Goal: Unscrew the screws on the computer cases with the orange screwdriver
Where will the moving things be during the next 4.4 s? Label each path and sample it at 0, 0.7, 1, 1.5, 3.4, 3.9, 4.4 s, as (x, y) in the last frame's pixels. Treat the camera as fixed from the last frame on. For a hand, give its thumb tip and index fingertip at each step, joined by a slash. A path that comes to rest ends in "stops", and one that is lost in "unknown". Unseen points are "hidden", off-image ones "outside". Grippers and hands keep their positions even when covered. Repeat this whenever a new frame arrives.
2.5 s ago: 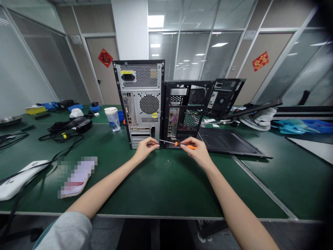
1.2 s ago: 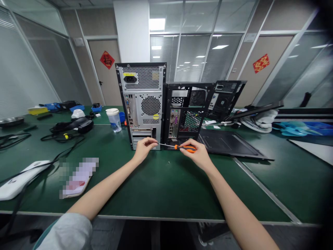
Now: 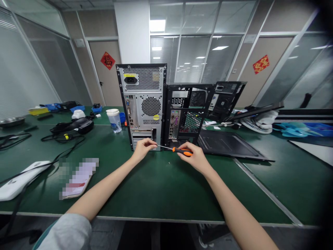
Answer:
orange and black screwdriver: (175, 150) (173, 153) (174, 151) (173, 153) (171, 165) stops
black computer case side panel: (230, 144) (230, 144) (230, 144) (230, 144) hidden (232, 121) (212, 118)
left hand: (157, 146)/(155, 145) (158, 145)/(156, 144) (157, 144)/(157, 137) (158, 147)/(157, 146) (155, 163)/(155, 162) stops
right hand: (178, 153)/(179, 151) (175, 156)/(175, 156) stops

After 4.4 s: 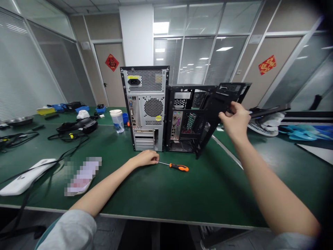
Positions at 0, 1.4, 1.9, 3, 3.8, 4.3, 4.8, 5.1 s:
orange and black screwdriver: (173, 165) (173, 165) (173, 165) (173, 156) (180, 153) (189, 150) (213, 131) (228, 120)
black computer case side panel: (214, 119) (207, 116) (208, 114) (207, 117) stops
left hand: (156, 163)/(156, 163) (158, 162)/(157, 162) (158, 161)/(157, 162) (159, 154)/(158, 156) (163, 150)/(163, 151) (172, 148)/(172, 144) (185, 108)/(184, 106) (195, 95)/(206, 87)
right hand: (220, 114)/(225, 102) (204, 113)/(207, 107) (202, 114)/(207, 105) (208, 118)/(216, 107) (186, 156)/(183, 154) (194, 153)/(191, 151) (213, 135)/(214, 136) (217, 122)/(227, 125)

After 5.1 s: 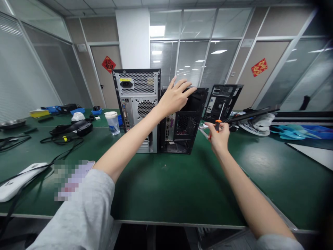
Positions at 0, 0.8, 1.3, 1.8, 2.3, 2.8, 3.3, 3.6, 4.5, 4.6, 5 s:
orange and black screwdriver: (219, 122) (212, 116) (211, 116) (217, 120) (216, 121) (216, 121) (216, 118) (214, 115) (211, 111) stops
left hand: (185, 97)/(196, 90) (207, 109)/(201, 86) stops
right hand: (207, 123)/(217, 126) (198, 119)/(208, 118) (198, 119)/(208, 118) (213, 124)/(216, 125) (215, 126)/(214, 124) (215, 125)/(214, 124) (215, 121)/(214, 123) (213, 118)/(213, 121) (219, 114)/(217, 114) (219, 114)/(217, 114) (221, 116)/(217, 119)

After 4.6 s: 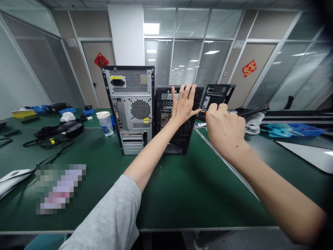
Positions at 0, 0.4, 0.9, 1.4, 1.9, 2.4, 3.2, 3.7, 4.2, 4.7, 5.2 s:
right hand: (216, 115)/(213, 115) (217, 117)/(213, 120) (214, 117)/(213, 119) (215, 118)/(210, 118) (211, 117)/(211, 118) (213, 119)/(212, 120) (212, 120)/(213, 120) (213, 119)/(215, 122) (217, 116)/(215, 116) (218, 116)/(214, 118) (217, 117)/(213, 119)

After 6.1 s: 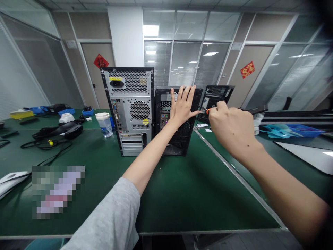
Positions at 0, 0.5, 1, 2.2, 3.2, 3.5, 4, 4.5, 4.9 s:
right hand: (217, 114)/(213, 118) (218, 117)/(215, 120) (212, 115)/(217, 123) (210, 117)/(212, 123) (219, 120)/(212, 119) (219, 121)/(212, 121) (218, 119)/(213, 121) (215, 120)/(213, 122) (213, 120)/(213, 122)

